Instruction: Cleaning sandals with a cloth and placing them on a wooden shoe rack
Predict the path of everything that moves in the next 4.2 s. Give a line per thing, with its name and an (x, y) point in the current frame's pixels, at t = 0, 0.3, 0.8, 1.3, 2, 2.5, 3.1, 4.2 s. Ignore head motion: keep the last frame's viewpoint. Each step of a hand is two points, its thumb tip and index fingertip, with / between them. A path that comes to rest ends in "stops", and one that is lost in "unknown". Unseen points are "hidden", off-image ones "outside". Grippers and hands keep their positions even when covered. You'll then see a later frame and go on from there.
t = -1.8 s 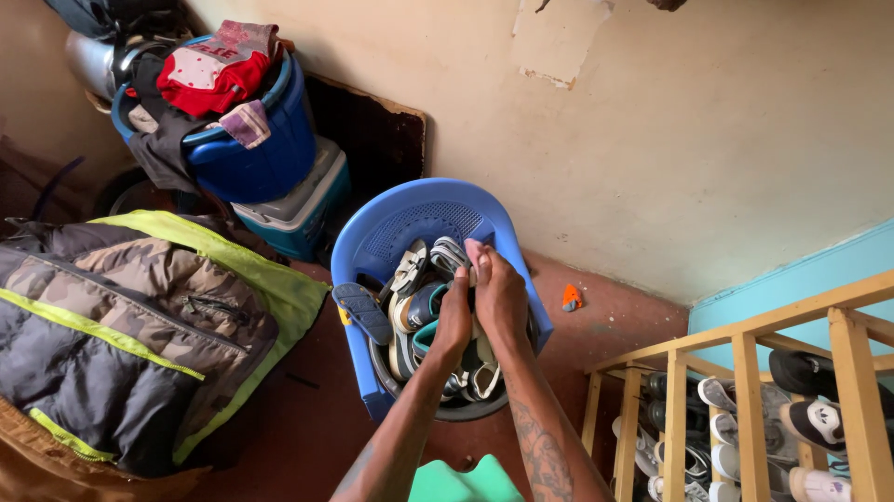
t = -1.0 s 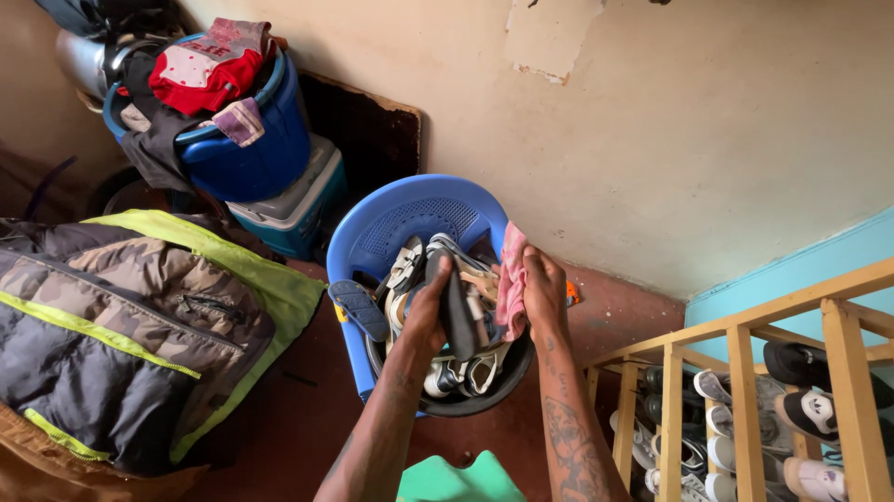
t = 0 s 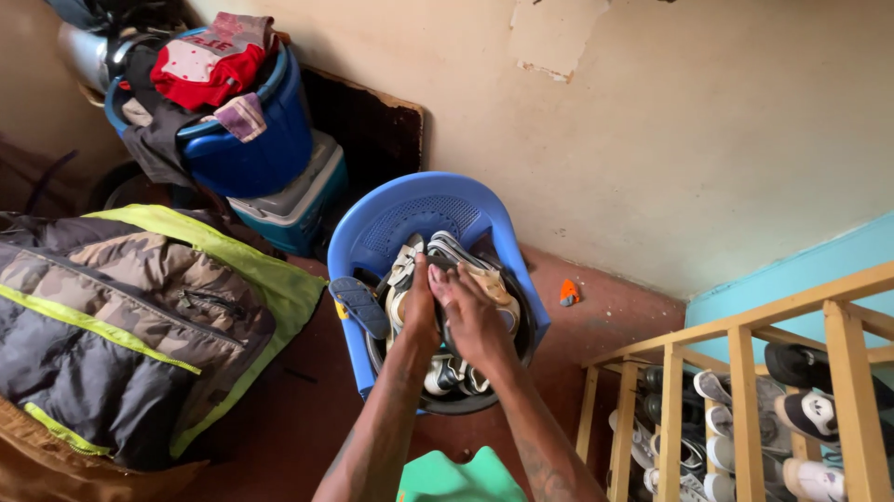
pink cloth: (437, 275) (430, 274) (463, 256) (464, 288) (464, 244) (467, 280) (483, 372) (480, 256)
black sandal with beige straps: (440, 268) (443, 264) (458, 319) (436, 295) (475, 326) (442, 296) (470, 294) (464, 307)
left hand: (422, 249)/(448, 273) (430, 258)/(455, 276) (442, 258)/(458, 276) (410, 243)/(432, 259) (459, 261)/(475, 293) (423, 250)/(438, 270) (417, 248)/(431, 261) (434, 250)/(458, 258)
right hand: (447, 300)/(442, 273) (443, 297)/(447, 268) (459, 259)/(459, 241) (450, 308)/(473, 265) (458, 240)/(459, 234) (442, 295)/(460, 256) (487, 294)/(476, 277) (482, 270)/(475, 263)

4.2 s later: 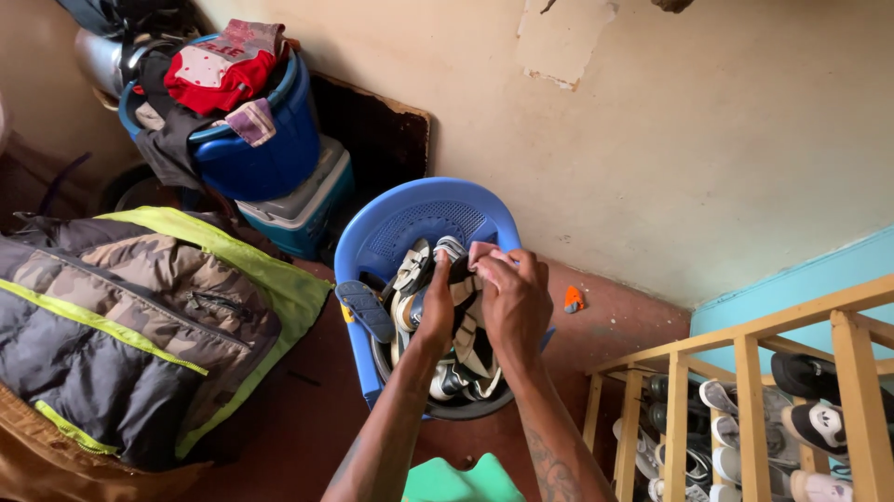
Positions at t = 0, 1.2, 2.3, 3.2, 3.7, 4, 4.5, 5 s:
pink cloth: (485, 258) (488, 314) (460, 308) (478, 317) (484, 282) (472, 313) (457, 312) (473, 285)
black sandal with beige straps: (468, 310) (439, 286) (418, 276) (426, 274) (451, 282) (438, 274) (445, 267) (441, 263)
left hand: (439, 253)/(463, 261) (388, 252)/(440, 237) (382, 264)/(430, 245) (397, 241)/(442, 240) (416, 255)/(436, 267) (401, 257)/(423, 269) (421, 244)/(465, 252) (419, 246)/(456, 256)
right hand: (487, 272)/(480, 265) (490, 298)/(486, 293) (456, 318)/(451, 294) (455, 338)/(454, 321) (483, 303)/(515, 256) (465, 332)/(465, 326) (450, 325)/(444, 310) (452, 298)/(461, 292)

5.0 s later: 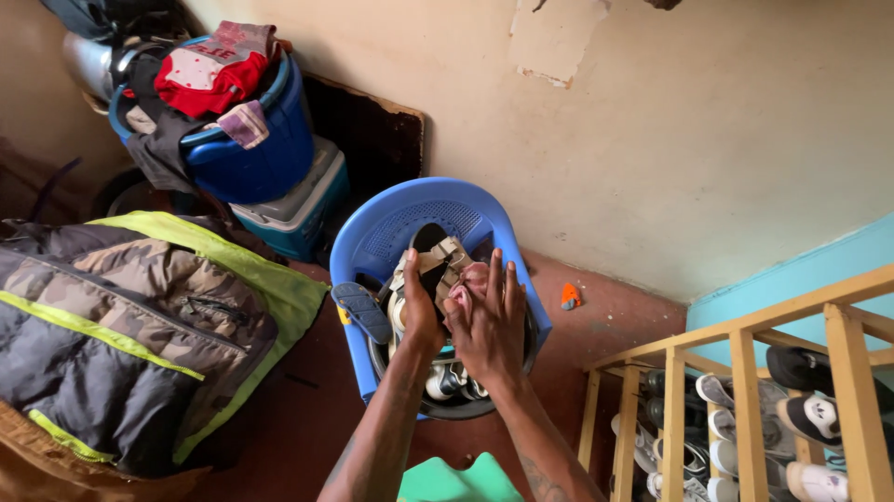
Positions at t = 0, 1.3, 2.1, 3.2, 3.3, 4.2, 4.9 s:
pink cloth: (468, 286) (474, 291) (553, 268) (528, 255) (533, 276) (557, 262) (615, 245)
black sandal with beige straps: (436, 265) (448, 266) (465, 278) (482, 297) (476, 283) (519, 262) (580, 229)
left hand: (413, 248)/(451, 257) (432, 247)/(471, 258) (414, 250)/(442, 252) (447, 249)/(470, 259) (454, 231)/(480, 241) (509, 230)/(533, 247) (571, 269)/(552, 218)
right hand: (447, 300)/(457, 293) (465, 304)/(462, 297) (565, 263)/(532, 276) (535, 228)/(517, 224) (537, 255)/(514, 236) (552, 216)/(555, 235) (624, 209)/(616, 189)

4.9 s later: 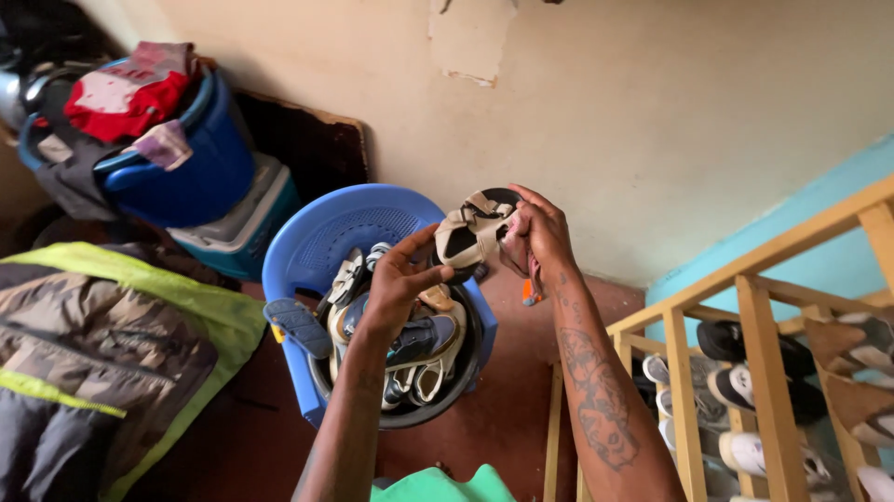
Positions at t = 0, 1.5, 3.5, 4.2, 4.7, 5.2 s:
pink cloth: (518, 244) (832, 455) outside outside outside outside
black sandal with beige straps: (475, 231) (783, 352) outside outside outside outside
left hand: (458, 273)/(440, 223) (685, 364)/(722, 300) outside outside outside outside
right hand: (521, 208)/(514, 188) outside outside outside outside unknown

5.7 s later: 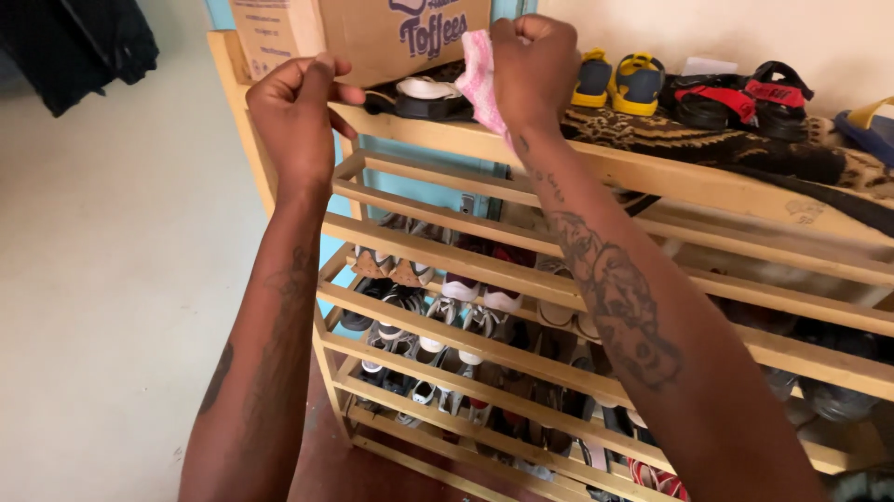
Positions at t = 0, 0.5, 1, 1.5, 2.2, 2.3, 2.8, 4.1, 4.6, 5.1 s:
pink cloth: (481, 84) (375, 122) (234, 159) (106, 252) outside outside outside outside outside outside
left hand: (323, 61)/(350, 80) (179, 110)/(213, 132) outside/(7, 210) outside unknown
right hand: (503, 27)/(517, 66) (400, 68)/(419, 100) (258, 107)/(279, 135) (123, 185)/(156, 214) outside outside outside outside outside outside

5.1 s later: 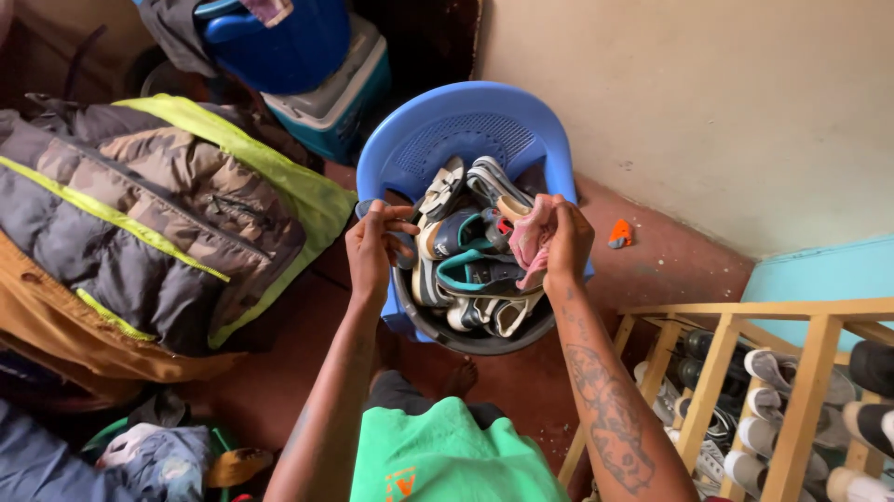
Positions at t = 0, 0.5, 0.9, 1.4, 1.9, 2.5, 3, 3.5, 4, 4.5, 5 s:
pink cloth: (532, 241) (512, 222) (501, 210) (482, 210) (456, 228) (459, 236) (455, 221) (444, 234) (416, 193) (420, 213) (411, 189)
blue sandal with yellow strap: (391, 234) (391, 234) (391, 234) (391, 234) (388, 241) (397, 234) (421, 211) (430, 205) (438, 260) (388, 220) (374, 178)
left hand: (376, 204)/(408, 209) (321, 168)/(370, 171) (317, 148)/(365, 156) (362, 184)/(370, 184) (402, 260)/(391, 265) (399, 247)/(397, 252) (417, 236)/(412, 232) (430, 253)/(422, 232) (427, 269)/(434, 243) (357, 205)/(390, 205) (402, 209)/(394, 202)
right hand: (556, 205)/(545, 201) (537, 187)/(534, 172) (527, 181)/(523, 186) (501, 182)/(497, 187) (475, 201)/(473, 205) (477, 211)/(474, 216) (444, 210)/(462, 197) (438, 254)/(431, 211) (430, 222)/(422, 183) (418, 219)/(417, 197) (374, 182)/(396, 177)

